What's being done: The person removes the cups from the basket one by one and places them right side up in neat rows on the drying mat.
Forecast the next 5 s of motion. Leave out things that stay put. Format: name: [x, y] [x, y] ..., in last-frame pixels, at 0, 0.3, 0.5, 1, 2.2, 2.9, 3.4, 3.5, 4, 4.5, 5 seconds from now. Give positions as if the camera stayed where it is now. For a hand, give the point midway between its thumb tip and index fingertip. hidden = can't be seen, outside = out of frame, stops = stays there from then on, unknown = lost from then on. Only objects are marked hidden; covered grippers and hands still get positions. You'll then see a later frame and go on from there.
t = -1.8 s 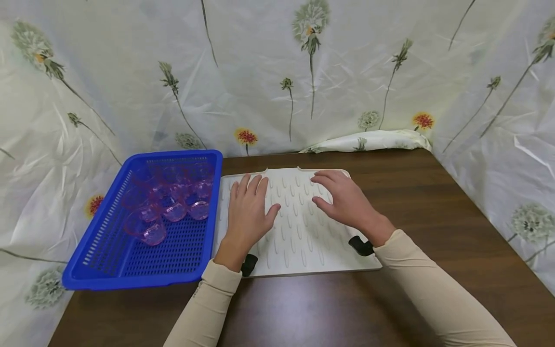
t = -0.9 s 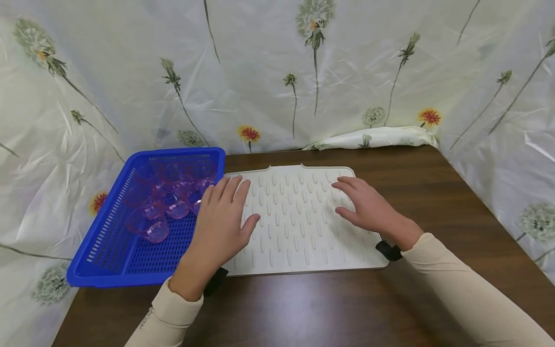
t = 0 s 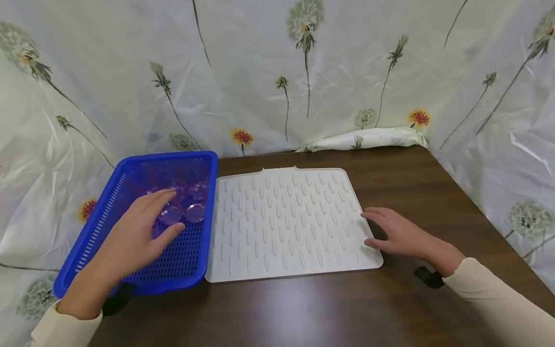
clear pink cup: [142, 231] [142, 231] [142, 231] [142, 231] [142, 231] [141, 230] [141, 230] [141, 231] [140, 233] [133, 227] [114, 229]
left hand: [196, 209] [183, 211] [176, 212] [150, 218] [154, 224] [157, 223] [157, 223] [158, 222] [158, 223] [148, 216] [131, 217]
right hand: [369, 228] [372, 240] stops

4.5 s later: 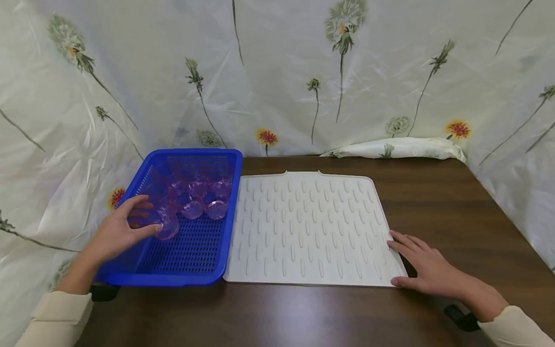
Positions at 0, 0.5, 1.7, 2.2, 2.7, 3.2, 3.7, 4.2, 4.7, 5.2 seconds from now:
clear pink cup: [158, 220] [141, 220] [234, 150] [277, 146] [302, 163] [318, 170] [343, 178] [351, 183] stops
left hand: [172, 209] [156, 209] [250, 143] [291, 140] [315, 159] [327, 166] [351, 174] [360, 180] [360, 181] [357, 175]

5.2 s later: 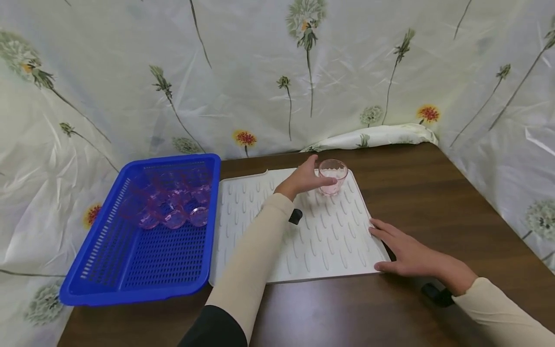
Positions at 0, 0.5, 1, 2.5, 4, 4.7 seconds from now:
clear pink cup: [142, 211] [142, 211] [142, 211] [142, 211] [143, 217] [146, 225]
left hand: [335, 167] [314, 143] [236, 162] [154, 203] [158, 209] [164, 217]

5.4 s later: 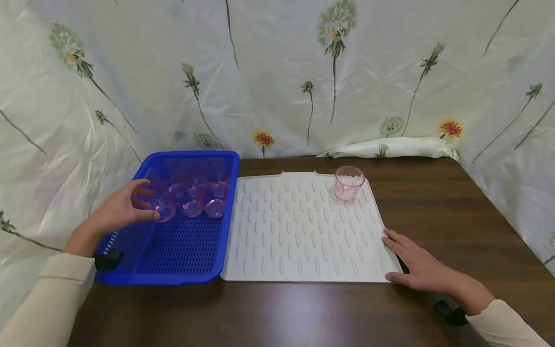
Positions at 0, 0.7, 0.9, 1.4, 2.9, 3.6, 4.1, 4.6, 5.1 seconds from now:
clear pink cup: [154, 202] [180, 164] [204, 153] [245, 147] [256, 181] stops
left hand: [172, 196] [194, 157] [218, 148] [258, 143] [271, 178] [269, 180] [265, 182] [301, 167] [262, 155]

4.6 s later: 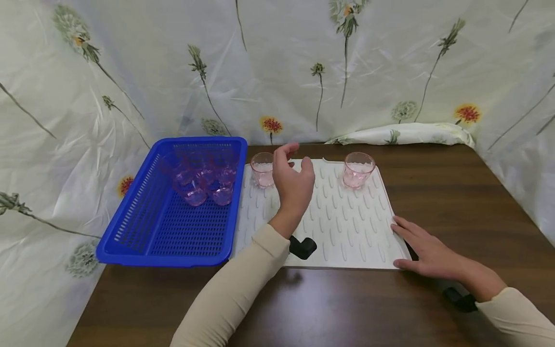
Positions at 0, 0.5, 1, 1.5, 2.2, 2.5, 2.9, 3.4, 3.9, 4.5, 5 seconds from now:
clear pink cup: [191, 190] [191, 190] [191, 190] [191, 190] [191, 190] [191, 190] [191, 190] [194, 188] [193, 187] [184, 186] [173, 173]
left hand: [310, 152] [270, 140] [198, 160] [190, 172] [196, 175] [201, 176] [205, 179] [208, 181] [207, 180] [200, 179] [183, 164]

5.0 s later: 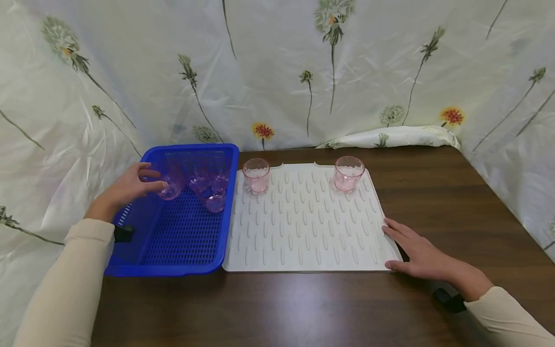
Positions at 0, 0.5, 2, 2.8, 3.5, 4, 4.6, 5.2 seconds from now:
clear pink cup: [165, 181] [162, 131] [300, 153] [311, 171] [314, 175] stops
left hand: [174, 172] [174, 123] [312, 148] [322, 166] [325, 170] [326, 170] [324, 170] [310, 143]

